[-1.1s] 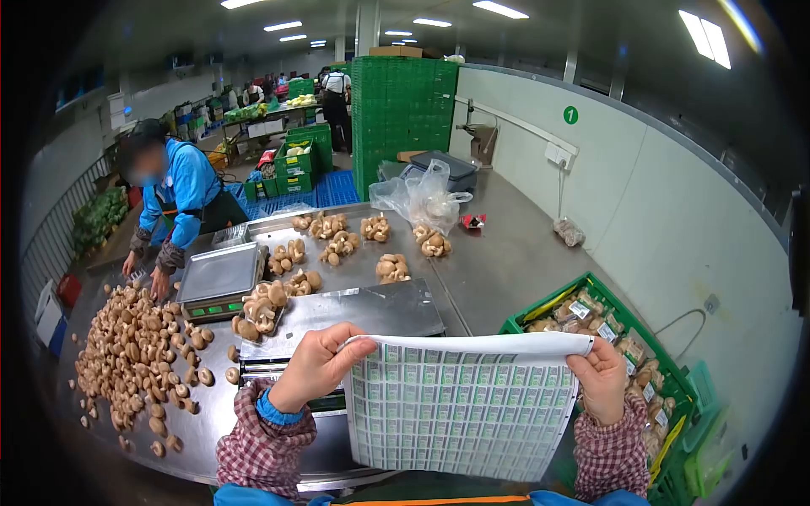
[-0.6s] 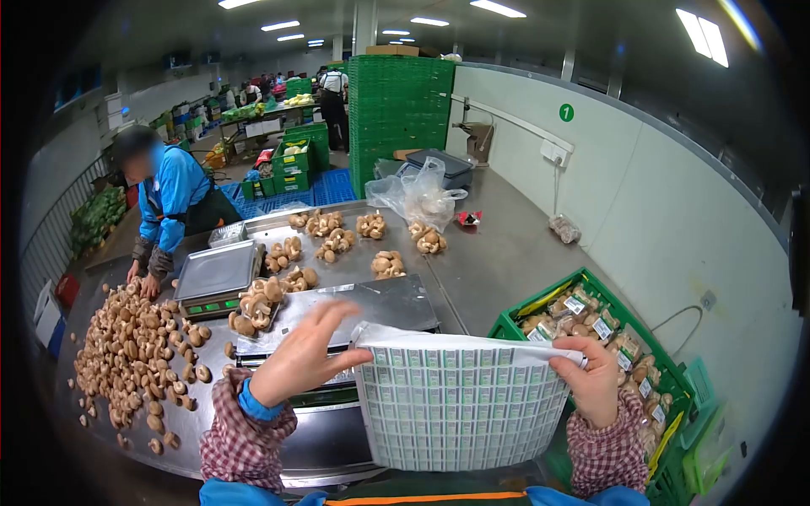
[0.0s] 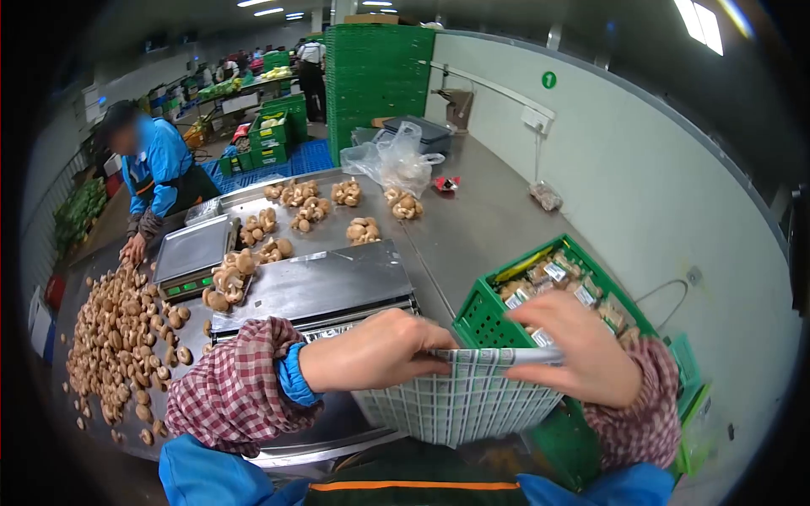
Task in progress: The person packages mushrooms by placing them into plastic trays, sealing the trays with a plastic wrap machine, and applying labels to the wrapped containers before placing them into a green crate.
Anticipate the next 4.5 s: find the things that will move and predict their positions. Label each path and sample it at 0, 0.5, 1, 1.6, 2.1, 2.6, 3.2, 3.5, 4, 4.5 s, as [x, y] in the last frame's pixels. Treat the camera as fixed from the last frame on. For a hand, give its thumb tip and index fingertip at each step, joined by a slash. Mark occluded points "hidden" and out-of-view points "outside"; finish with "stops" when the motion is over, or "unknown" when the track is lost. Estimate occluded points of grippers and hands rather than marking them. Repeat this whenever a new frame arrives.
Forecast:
sheet of small green labels: [458, 392] [494, 386] [487, 367] [492, 359] [520, 372] [563, 376] [537, 337] [524, 354] [529, 361] [530, 396]
small green sticker: hidden hidden [517, 338] [541, 275] hidden hidden hidden hidden hidden hidden
left hand: [443, 375]/[453, 352] [481, 358]/[486, 339] [512, 339]/[512, 341] [468, 343]/[471, 343] [488, 359]/[497, 357] [541, 361]/[544, 362] [535, 328]/[541, 304] [533, 329]/[538, 299] [544, 305]/[543, 291] [533, 320]/[501, 282]
right hand: [533, 330]/[539, 299] [519, 348]/[507, 320] [541, 350]/[529, 338] [538, 285]/[546, 275] [587, 358]/[587, 344] [634, 371]/[641, 351] [557, 357]/[553, 321] [556, 334]/[552, 317] [571, 350]/[574, 339] [639, 426]/[650, 418]

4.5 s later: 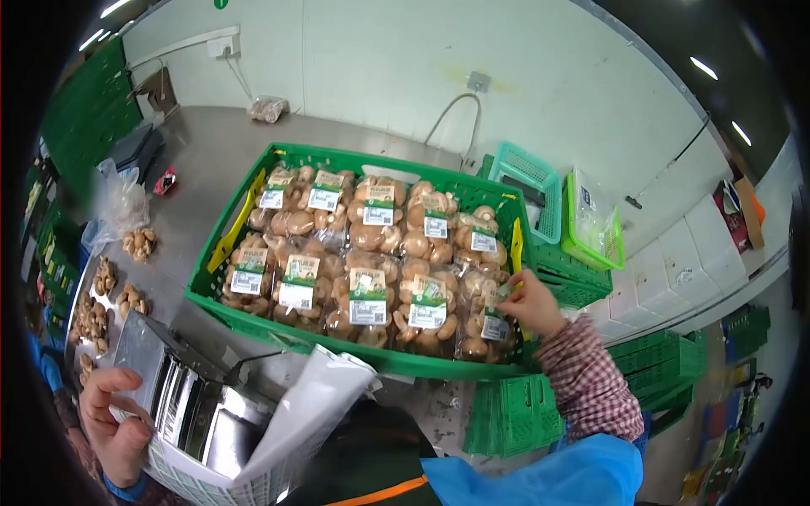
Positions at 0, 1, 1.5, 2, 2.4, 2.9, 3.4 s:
sheet of small green labels: [247, 468] [332, 364] [288, 372] [306, 349] [241, 313] [226, 340] [210, 331]
small green sticker: [505, 290] [492, 212] [507, 282] [463, 217] hidden hidden hidden
left hand: [137, 429]/[119, 374] [142, 379]/[138, 353] [139, 364]/[131, 337] [179, 334]/[174, 314] [190, 276]/[196, 271] [180, 275]/[189, 299] [150, 289]/[163, 307]
right hand: [503, 305]/[513, 284] [490, 215]/[497, 213] [512, 286]/[506, 275] [468, 230]/[464, 207] [378, 174]/[377, 157] [210, 289]/[199, 273] [366, 178]/[376, 173]

